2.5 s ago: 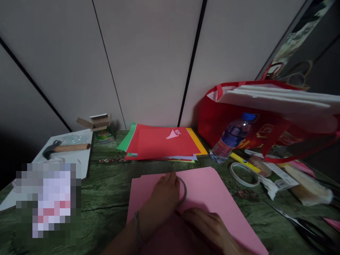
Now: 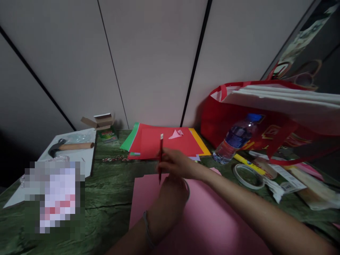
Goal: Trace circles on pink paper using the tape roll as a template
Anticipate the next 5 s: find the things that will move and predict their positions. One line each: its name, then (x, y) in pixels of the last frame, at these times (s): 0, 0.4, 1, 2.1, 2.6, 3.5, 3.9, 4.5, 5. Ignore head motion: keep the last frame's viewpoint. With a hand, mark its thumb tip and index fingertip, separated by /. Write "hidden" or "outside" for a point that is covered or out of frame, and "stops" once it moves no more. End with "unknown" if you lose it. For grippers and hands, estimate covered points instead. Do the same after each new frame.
thin white tape roll: (179, 191) (180, 192) (179, 191) (179, 190) (178, 187) (206, 183) stops
red pencil: (161, 159) (145, 179) (151, 168) (212, 179) (252, 192) (248, 195) (247, 195) (256, 194) (226, 160)
left hand: (178, 189)/(183, 186) (177, 189)/(179, 185) (174, 191)/(177, 184) (177, 190)/(179, 187) (174, 198)/(182, 193) (206, 198)/(207, 194) (205, 197)/(205, 193) (211, 197)/(214, 183) (212, 198)/(212, 185)
right hand: (160, 165)/(158, 161) (153, 190)/(150, 192) (154, 176)/(154, 175) (202, 178)/(206, 180) (240, 180)/(226, 178) (231, 183)/(227, 181) (232, 184)/(227, 181) (238, 180)/(229, 175) (218, 157)/(211, 162)

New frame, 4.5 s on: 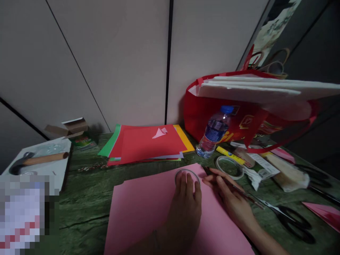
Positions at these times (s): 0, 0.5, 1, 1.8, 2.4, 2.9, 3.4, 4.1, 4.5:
red pencil: (234, 188) (205, 158) (202, 158) (188, 153) (192, 151) (216, 164) (226, 180) (234, 204) (231, 222)
left hand: (193, 196)/(195, 182) (195, 197)/(195, 184) (199, 199)/(198, 186) (199, 200)/(197, 185) (195, 195)/(194, 185) (196, 193)/(194, 186) (192, 191)/(195, 189) (193, 190)/(196, 187) (193, 191)/(198, 187)
right hand: (216, 177)/(209, 171) (197, 155)/(192, 161) (194, 156)/(189, 161) (178, 156)/(182, 168) (182, 154)/(187, 166) (204, 165)/(202, 176) (211, 178)/(204, 181) (214, 201)/(206, 199) (208, 214)/(200, 209)

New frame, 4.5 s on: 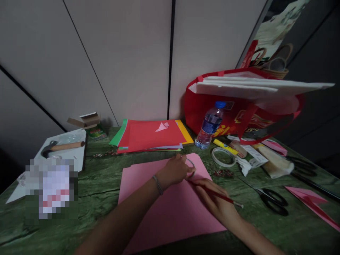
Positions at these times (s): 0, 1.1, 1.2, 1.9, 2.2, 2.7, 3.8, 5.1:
red pencil: (215, 193) (232, 178) (222, 154) (158, 159) (158, 160) (160, 153) (163, 149) (221, 212)
left hand: (189, 174)/(193, 171) (190, 170)/(188, 172) (188, 169)/(189, 173) (185, 174)/(190, 170) (186, 174)/(190, 171) (187, 174)/(190, 170) (188, 175)/(189, 172) (185, 179)/(181, 176)
right hand: (198, 188)/(192, 185) (214, 172)/(210, 169) (210, 155)/(207, 156) (168, 169)/(166, 172) (168, 171)/(167, 173) (166, 164)/(164, 167) (165, 157)/(166, 157) (211, 213)/(204, 202)

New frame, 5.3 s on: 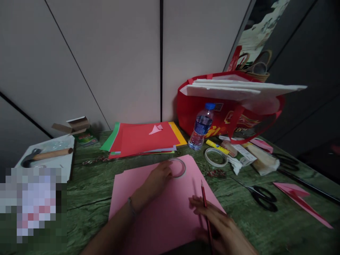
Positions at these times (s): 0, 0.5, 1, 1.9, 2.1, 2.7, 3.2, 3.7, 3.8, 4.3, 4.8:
thin white tape roll: (176, 168) (146, 181) (130, 193) (192, 206) (193, 205) (194, 203) stops
red pencil: (207, 216) (205, 220) (204, 228) (235, 191) (222, 173) (215, 167) (210, 170) (210, 170) (209, 170) (194, 165) (185, 166)
left hand: (170, 175)/(171, 178) (135, 194)/(141, 197) (119, 211)/(128, 204) (192, 227)/(189, 223) (192, 226)/(188, 221) (190, 222)/(190, 221) (186, 217)/(191, 216) (185, 219)/(190, 217) (184, 219)/(191, 216) (184, 221)/(190, 215) (183, 218)/(188, 215)
right hand: (198, 231)/(191, 213) (196, 234)/(187, 213) (194, 235)/(187, 214) (235, 181)/(214, 185) (212, 168)/(212, 178) (208, 166)/(204, 176) (203, 169)/(201, 174) (200, 172)/(198, 174) (200, 172)/(197, 174) (189, 169)/(187, 164) (182, 173)/(177, 165)

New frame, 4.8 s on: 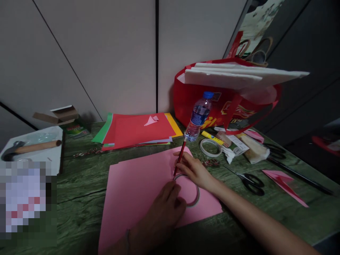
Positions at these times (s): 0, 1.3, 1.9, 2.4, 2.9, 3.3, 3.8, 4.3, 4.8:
red pencil: (180, 157) (225, 179) (244, 209) (224, 192) (231, 196) (244, 214) (235, 233) (224, 252) (205, 253)
left hand: (177, 206)/(182, 203) (192, 232)/(196, 203) (193, 230)/(197, 203) (189, 225)/(197, 202) (170, 206)/(195, 209) (170, 205)/(193, 209) (172, 205)/(192, 208) (176, 206)/(192, 209) (181, 210)/(192, 210)
right hand: (177, 164)/(172, 156) (214, 181)/(214, 179) (226, 206)/(223, 203) (216, 192)/(214, 191) (225, 198)/(222, 195) (225, 211)/(224, 206) (218, 225)/(214, 222) (212, 244)/(201, 234) (209, 254)/(189, 237)

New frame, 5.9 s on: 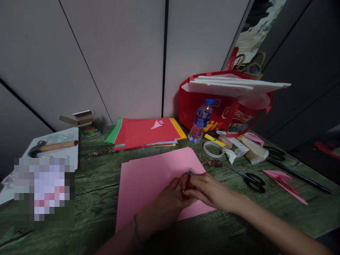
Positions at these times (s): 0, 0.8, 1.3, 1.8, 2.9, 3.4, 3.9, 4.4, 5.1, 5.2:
thin white tape roll: (190, 184) (191, 186) (192, 187) (191, 187) (191, 186) (182, 184) (163, 196) stops
red pencil: (188, 181) (184, 184) (203, 157) (176, 160) (191, 149) (204, 154) (203, 155) (201, 156) (161, 160) (161, 161)
left hand: (187, 203)/(201, 199) (177, 202)/(197, 197) (183, 209)/(196, 200) (192, 207)/(191, 202) (188, 203)/(190, 199) (175, 202)/(179, 198) (159, 219)/(166, 212) (156, 215)/(161, 211) (159, 206)/(161, 203) (158, 205)/(161, 202)
right hand: (185, 193)/(188, 195) (180, 195)/(178, 195) (198, 159)/(199, 163) (172, 164)/(176, 164) (187, 150)/(189, 153) (200, 153)/(200, 157) (199, 154)/(198, 158) (198, 154)/(197, 158) (157, 162)/(158, 164) (157, 163)/(158, 165)

